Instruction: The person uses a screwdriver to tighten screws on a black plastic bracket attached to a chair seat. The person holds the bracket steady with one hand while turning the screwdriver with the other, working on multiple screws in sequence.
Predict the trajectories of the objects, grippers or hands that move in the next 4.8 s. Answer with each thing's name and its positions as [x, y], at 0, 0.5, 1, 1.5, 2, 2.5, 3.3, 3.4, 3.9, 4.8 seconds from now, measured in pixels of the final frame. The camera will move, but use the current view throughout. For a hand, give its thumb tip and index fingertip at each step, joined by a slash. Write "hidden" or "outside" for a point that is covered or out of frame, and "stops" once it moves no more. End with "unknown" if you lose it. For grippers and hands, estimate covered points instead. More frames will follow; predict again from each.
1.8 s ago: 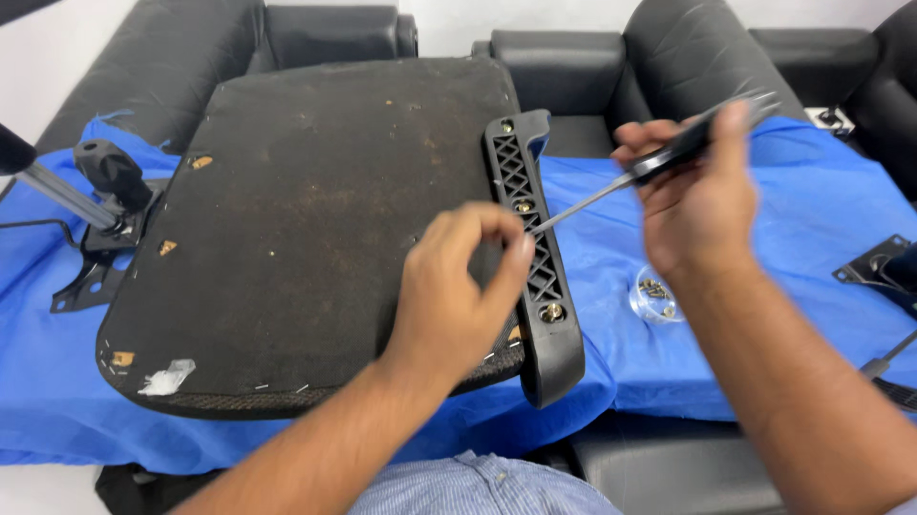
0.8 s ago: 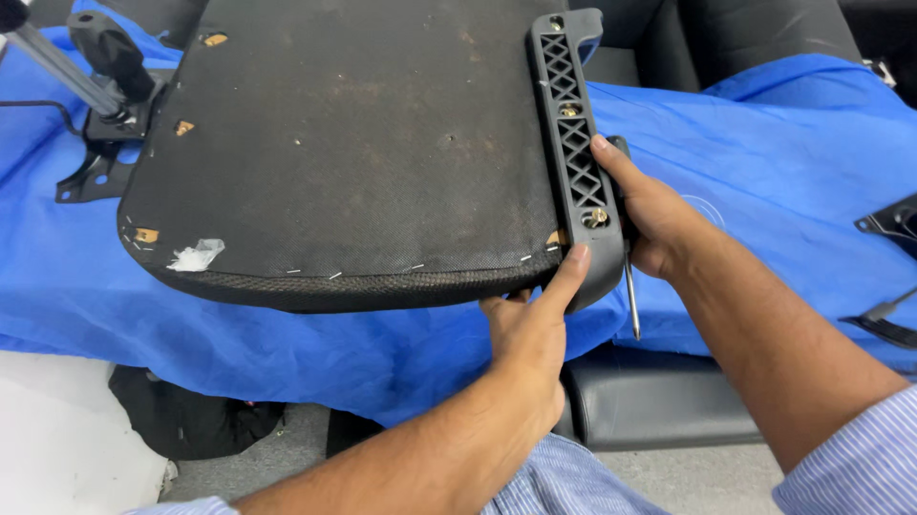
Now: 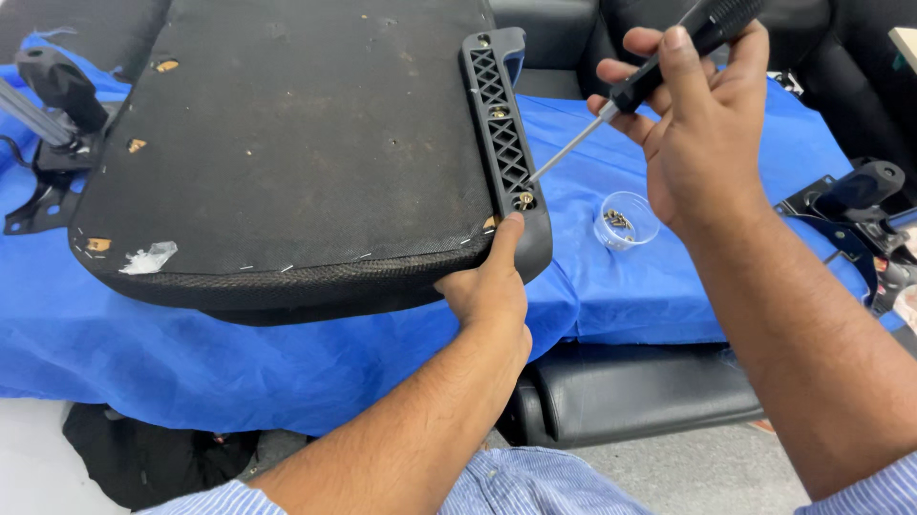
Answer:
black-handled screwdriver: [633, 90] [615, 89] [585, 63] [576, 60] [571, 64] [561, 75] [544, 74] [542, 75] [544, 64] [526, 72]
black plastic armrest bracket: [507, 150] [520, 151] [526, 157] [522, 157] [509, 163] stops
left hand: [517, 215]/[463, 249] [512, 223]/[476, 239] [516, 221]/[472, 250] [513, 222]/[479, 244] [497, 234]/[478, 255] [462, 301]/[498, 226] [459, 275]/[532, 231] [465, 270]/[535, 228] [473, 268]/[538, 228] [472, 267]/[536, 226]
right hand: [676, 31]/[699, 15] [614, 75]/outside [559, 70]/[582, 35] [540, 82]/[550, 47] [554, 78]/[545, 53] [534, 102]/[534, 73] [528, 99]/[516, 73] [525, 101]/[516, 75] [517, 88]/[509, 81] [503, 104]/[527, 100]

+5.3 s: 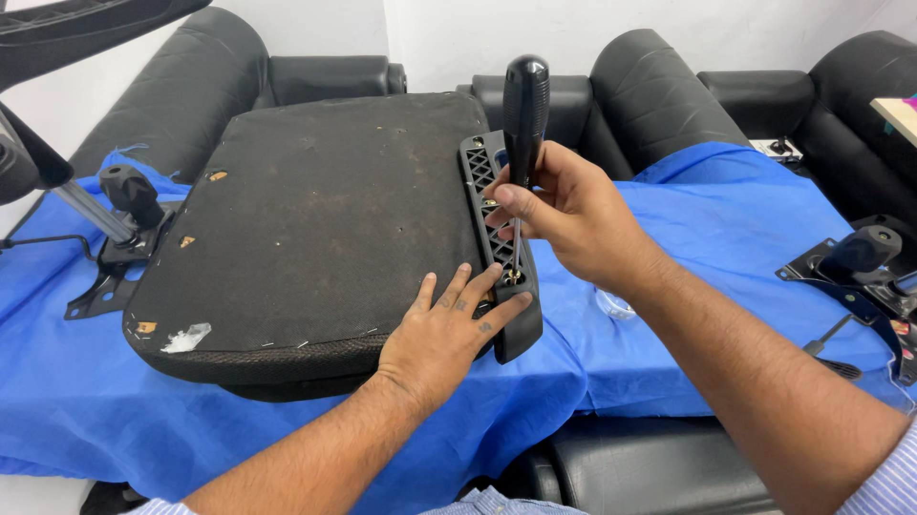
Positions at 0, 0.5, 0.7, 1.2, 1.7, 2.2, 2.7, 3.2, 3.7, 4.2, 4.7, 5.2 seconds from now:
black-handled screwdriver: [521, 164] [523, 163] [515, 167] [520, 158] [527, 164] [537, 167] [536, 171] [527, 174] [505, 183] [499, 201] [496, 220] [484, 194]
left hand: [469, 331]/[526, 290] [465, 332]/[524, 289] [468, 332]/[525, 290] [476, 328]/[526, 289] [475, 327]/[527, 290] [467, 336]/[524, 291] [517, 294]/[503, 262] [518, 279]/[508, 267] [527, 264]/[508, 264] [525, 267]/[516, 259] [524, 272]/[515, 271] [522, 256]/[518, 255]
right hand: [501, 193]/[498, 182] [509, 187]/[488, 178] [494, 195]/[486, 195] [520, 182]/[498, 177] [508, 192]/[528, 183] [525, 193]/[506, 182] [516, 200]/[510, 188] [511, 208]/[498, 188] [485, 222]/[485, 203] [531, 253]/[506, 277] [506, 246]/[485, 272] [520, 228]/[488, 263]

